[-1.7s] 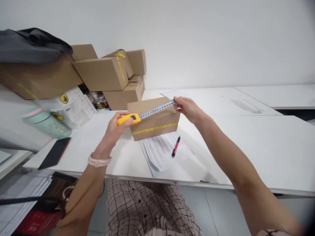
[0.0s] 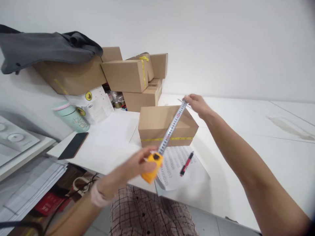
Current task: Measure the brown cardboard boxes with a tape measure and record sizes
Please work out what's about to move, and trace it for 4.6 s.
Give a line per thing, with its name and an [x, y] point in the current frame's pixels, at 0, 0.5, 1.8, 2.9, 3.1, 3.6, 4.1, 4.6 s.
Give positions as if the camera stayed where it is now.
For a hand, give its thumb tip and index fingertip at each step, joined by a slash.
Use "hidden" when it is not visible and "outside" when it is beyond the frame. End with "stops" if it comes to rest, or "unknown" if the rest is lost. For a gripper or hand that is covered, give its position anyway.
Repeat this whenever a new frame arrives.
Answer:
brown cardboard box with yellow tape stripe: [166, 125] [166, 125] [177, 122] [172, 116] stops
yellow tape measure: [152, 167] [185, 173] [143, 126] [183, 182] [183, 182] [183, 182] [182, 183] [179, 183]
left hand: [158, 161]/[160, 150] [181, 160]/[181, 156] [145, 121]/[142, 118] [189, 184]/[183, 168] [190, 183]/[184, 169] [189, 184]/[183, 169] [189, 185]/[182, 169] [185, 188]/[179, 170]
right hand: [183, 98]/[184, 103] [166, 105]/[169, 107] [193, 104]/[194, 109] [179, 94]/[184, 105] [179, 95]/[185, 105] [179, 95]/[184, 105] [179, 95]/[183, 105] [181, 93]/[184, 107]

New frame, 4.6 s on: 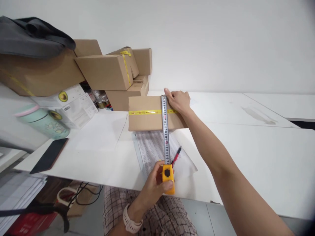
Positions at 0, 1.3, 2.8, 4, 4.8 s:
brown cardboard box with yellow tape stripe: [157, 113] [187, 118] stops
yellow tape measure: [168, 178] [163, 187] [172, 156] [184, 156] [184, 156]
red and black pen: [176, 156] hidden [190, 165] [216, 176] [206, 177]
left hand: [172, 182]/[167, 165] [170, 204]/[161, 170] [168, 172]/[178, 153] [179, 203]/[181, 182] [180, 197]/[182, 179]
right hand: [165, 89]/[169, 103] [172, 122]/[171, 130] [188, 169]/[187, 160] [203, 170]/[201, 172] [187, 171]/[194, 178]

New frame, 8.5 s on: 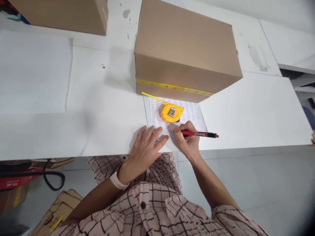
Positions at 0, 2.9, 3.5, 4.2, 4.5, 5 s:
brown cardboard box with yellow tape stripe: [185, 52] [185, 52] [185, 52] [185, 52] [185, 52] [195, 49]
yellow tape measure: [172, 113] [142, 45] [201, 137] [201, 121] [147, 108] [104, 14]
red and black pen: [196, 134] [193, 123] stops
left hand: [162, 150]/[167, 137] [170, 25]/[156, 49] [233, 135]/[203, 125] [228, 111]/[209, 112] [165, 118]/[151, 86] outside
right hand: [176, 127]/[182, 134] outside outside outside/[222, 7] outside outside/[234, 13]

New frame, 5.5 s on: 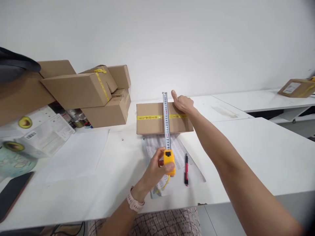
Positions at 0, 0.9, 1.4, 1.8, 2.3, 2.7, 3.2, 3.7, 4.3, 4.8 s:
brown cardboard box with yellow tape stripe: [164, 124] [164, 118] [164, 121] [154, 134] [152, 133] stops
yellow tape measure: [169, 162] [176, 171] [165, 194] [164, 198] [166, 199] [165, 200] [151, 181] [155, 166] stops
red and black pen: [187, 169] [187, 169] [187, 169] [187, 169] [187, 169] [187, 169] [181, 161] [184, 159] [186, 167] [189, 164]
left hand: [176, 163]/[171, 153] [184, 177]/[175, 161] [172, 206]/[165, 179] [171, 215]/[165, 183] [172, 220]/[167, 185] [170, 222]/[159, 177] [157, 195]/[147, 168] [154, 171]/[157, 158] [171, 221]/[168, 195] [165, 207]/[174, 193]

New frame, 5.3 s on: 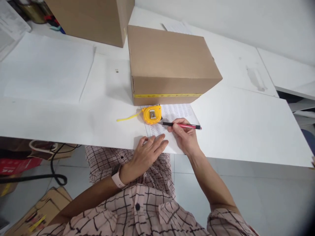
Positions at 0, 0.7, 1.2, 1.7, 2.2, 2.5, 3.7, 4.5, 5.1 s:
red and black pen: [182, 125] [188, 131] [187, 131] [188, 131] [189, 131] [189, 130] [189, 129] [189, 125] [183, 130]
right hand: [175, 124]/[174, 124] [170, 128]/[176, 134] [170, 128]/[175, 133] [171, 127]/[176, 133] [171, 127]/[176, 133] [172, 127]/[177, 133] [172, 126]/[177, 132] [192, 124]/[186, 116] [191, 124]/[186, 115]

